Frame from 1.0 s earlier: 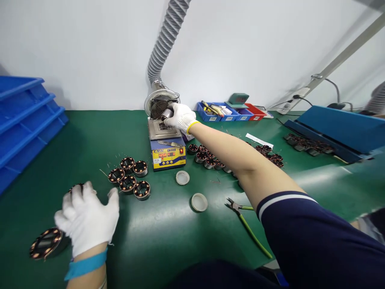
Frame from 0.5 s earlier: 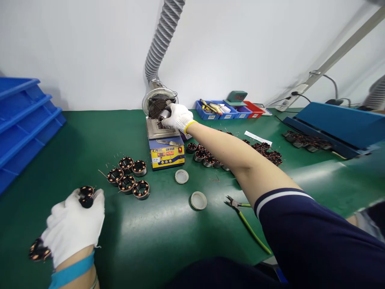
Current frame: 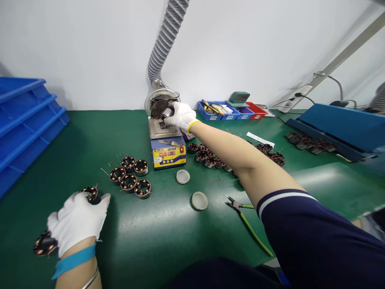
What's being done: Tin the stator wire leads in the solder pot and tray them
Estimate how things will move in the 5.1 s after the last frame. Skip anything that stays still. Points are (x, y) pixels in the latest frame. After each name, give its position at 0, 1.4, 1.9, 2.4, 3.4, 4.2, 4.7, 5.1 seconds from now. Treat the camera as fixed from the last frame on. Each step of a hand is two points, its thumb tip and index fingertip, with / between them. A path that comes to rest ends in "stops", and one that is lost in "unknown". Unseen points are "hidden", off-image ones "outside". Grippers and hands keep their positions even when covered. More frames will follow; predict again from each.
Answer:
copper-wound stator: (167, 116) (155, 194) stops
copper-wound stator: (90, 196) (135, 205) (165, 218) (175, 189) (175, 128) (164, 113) (163, 108) (129, 194)
left hand: (108, 191)/(92, 196) (152, 205)/(118, 185) (171, 220)/(156, 189) (144, 214)/(141, 206) (150, 221)/(154, 220) (171, 217)/(168, 202) (161, 205)/(154, 191) (146, 198)/(120, 183)
right hand: (166, 118)/(168, 109) (160, 202)/(158, 174) (164, 234)/(158, 190) (173, 200)/(171, 167) (173, 135)/(175, 115) (167, 121)/(164, 107) (164, 113)/(165, 99) (130, 208)/(132, 181)

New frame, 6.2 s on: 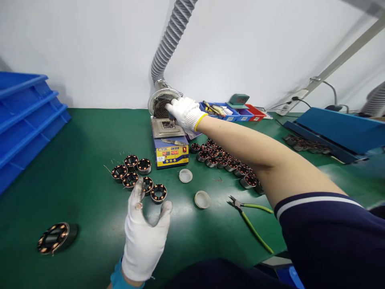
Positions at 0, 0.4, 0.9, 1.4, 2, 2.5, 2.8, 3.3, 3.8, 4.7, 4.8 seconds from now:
copper-wound stator: (158, 193) (158, 193) (158, 193) (158, 193) (158, 193) (148, 173) (144, 169) stops
copper-wound stator: (171, 110) (170, 111) (182, 104) (173, 117) (172, 119) (171, 119) (170, 119) (168, 150) (141, 184) stops
copper-wound stator: (57, 238) (57, 238) (57, 238) (57, 238) (57, 238) (57, 238) (57, 238) (57, 238) (57, 238) (185, 210) (182, 214)
copper-wound stator: (146, 185) (146, 185) (146, 185) (146, 185) (146, 185) (134, 172) (130, 169) stops
copper-wound stator: (131, 181) (131, 181) (131, 181) (131, 181) (131, 181) (119, 181) stops
copper-wound stator: (120, 173) (120, 173) (120, 173) (120, 173) (120, 173) (113, 169) stops
left hand: (165, 200)/(138, 178) (167, 200)/(141, 178) (169, 200)/(143, 178) (168, 201)/(143, 179) (192, 233)/(188, 205) (168, 196)/(160, 178) (168, 199)/(164, 185) (153, 187)/(147, 178) unknown
right hand: (176, 118)/(170, 108) (176, 118)/(169, 108) (180, 110)/(181, 103) (173, 121)/(175, 108) (173, 122)/(173, 109) (173, 123)/(173, 109) (172, 122)/(172, 109) (170, 147)/(168, 149) (151, 177)/(150, 179) (191, 218)/(177, 203) (188, 222)/(176, 202)

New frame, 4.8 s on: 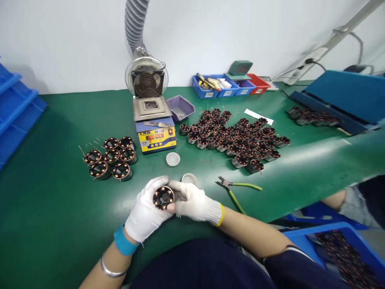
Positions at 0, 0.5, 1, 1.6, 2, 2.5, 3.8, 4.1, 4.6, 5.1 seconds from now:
copper-wound stator: (164, 197) (169, 196) (171, 201) (179, 186) (175, 187) (173, 115) (150, 81) (142, 150) (144, 190) (155, 91)
left hand: (174, 200)/(167, 178) (175, 204)/(167, 176) (174, 202)/(170, 178) (152, 206)/(149, 210) (172, 193)/(164, 209) (175, 198)/(165, 180) (170, 192)/(162, 175) (159, 186)/(141, 166) (160, 186)/(142, 166) (170, 193)/(152, 169)
right hand: (165, 206)/(157, 187) (169, 207)/(162, 181) (172, 209)/(168, 181) (178, 195)/(179, 169) (175, 197)/(176, 172) (169, 120)/(172, 100) (149, 89)/(150, 74) (139, 148)/(145, 130) (141, 180)/(144, 180) (153, 96)/(155, 80)

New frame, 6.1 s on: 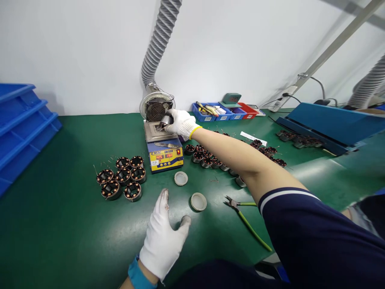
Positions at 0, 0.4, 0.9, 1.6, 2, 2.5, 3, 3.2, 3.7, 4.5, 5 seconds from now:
copper-wound stator: (167, 121) (166, 122) (166, 120) (161, 196) (143, 191) stops
copper-wound stator: hidden hidden hidden hidden hidden (247, 185) (202, 218) (198, 216) (201, 231) (180, 218) (203, 218)
left hand: (182, 214)/(166, 189) (181, 213)/(165, 188) (182, 215)/(169, 190) (169, 218)/(152, 199) (189, 230)/(178, 208) (196, 224)/(184, 205) (200, 215)/(199, 214) (202, 218)/(198, 212) (185, 200)/(197, 218) (196, 219)/(170, 194) (192, 222)/(189, 215)
right hand: (165, 126)/(167, 115) (164, 126)/(166, 115) (165, 125)/(166, 114) (157, 192)/(162, 190) (200, 198)/(200, 176) (243, 192)/(242, 187) (215, 221)/(212, 211) (208, 209)/(205, 208) (205, 223)/(205, 226) (204, 217)/(199, 196) (199, 223)/(202, 205)

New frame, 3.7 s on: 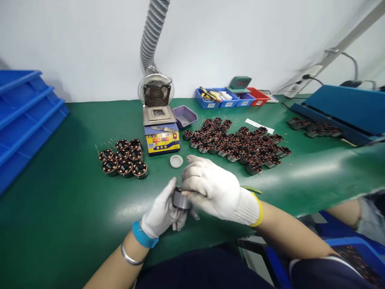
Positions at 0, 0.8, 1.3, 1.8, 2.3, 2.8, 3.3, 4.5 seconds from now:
copper-wound stator: (182, 199) (165, 189) (189, 191) (190, 189) (190, 191) (193, 169) (185, 160) (150, 93)
left hand: (172, 175)/(183, 191) (180, 191)/(159, 169) (178, 195)/(176, 188) (174, 188)/(173, 196) (151, 183)/(156, 192) (149, 178)/(157, 185) (185, 192)/(188, 202) (188, 188)/(187, 188)
right hand: (183, 191)/(185, 194) (188, 189)/(187, 172) (185, 196)/(188, 180) (187, 195)/(190, 179) (186, 197)/(190, 182) (193, 176)/(191, 159) (186, 165)/(183, 154) (155, 95)/(154, 99)

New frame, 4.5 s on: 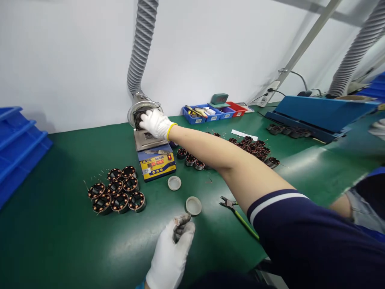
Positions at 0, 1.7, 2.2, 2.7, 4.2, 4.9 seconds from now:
copper-wound stator: (141, 120) outside hidden hidden hidden hidden
right hand: (146, 122)/(145, 124) outside unknown

